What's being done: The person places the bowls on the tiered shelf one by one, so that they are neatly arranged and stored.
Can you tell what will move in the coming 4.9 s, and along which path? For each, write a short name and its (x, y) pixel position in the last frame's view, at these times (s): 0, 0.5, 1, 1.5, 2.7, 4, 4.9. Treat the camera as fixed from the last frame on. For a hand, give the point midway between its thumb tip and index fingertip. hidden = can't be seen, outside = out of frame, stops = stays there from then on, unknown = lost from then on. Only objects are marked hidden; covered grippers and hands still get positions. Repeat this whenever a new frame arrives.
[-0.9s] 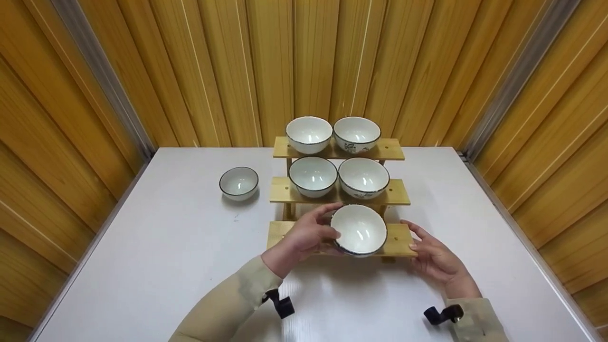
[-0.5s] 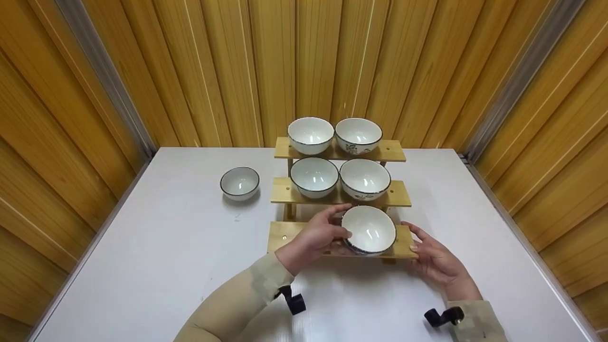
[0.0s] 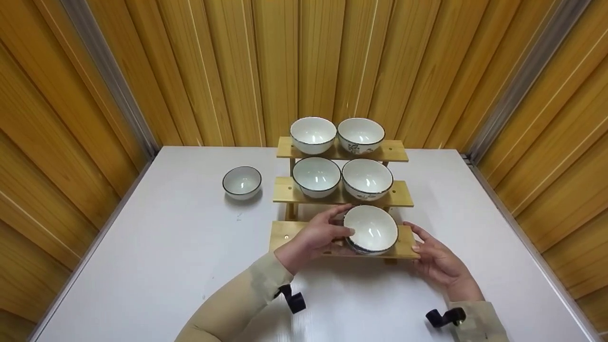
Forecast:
pale bowl with thin dark rim: (242, 182) (242, 182) (242, 182) (242, 182) (241, 186) (291, 222) (316, 230)
left hand: (358, 221) (336, 226) (268, 207) (227, 192) (231, 191) (280, 216) (307, 223)

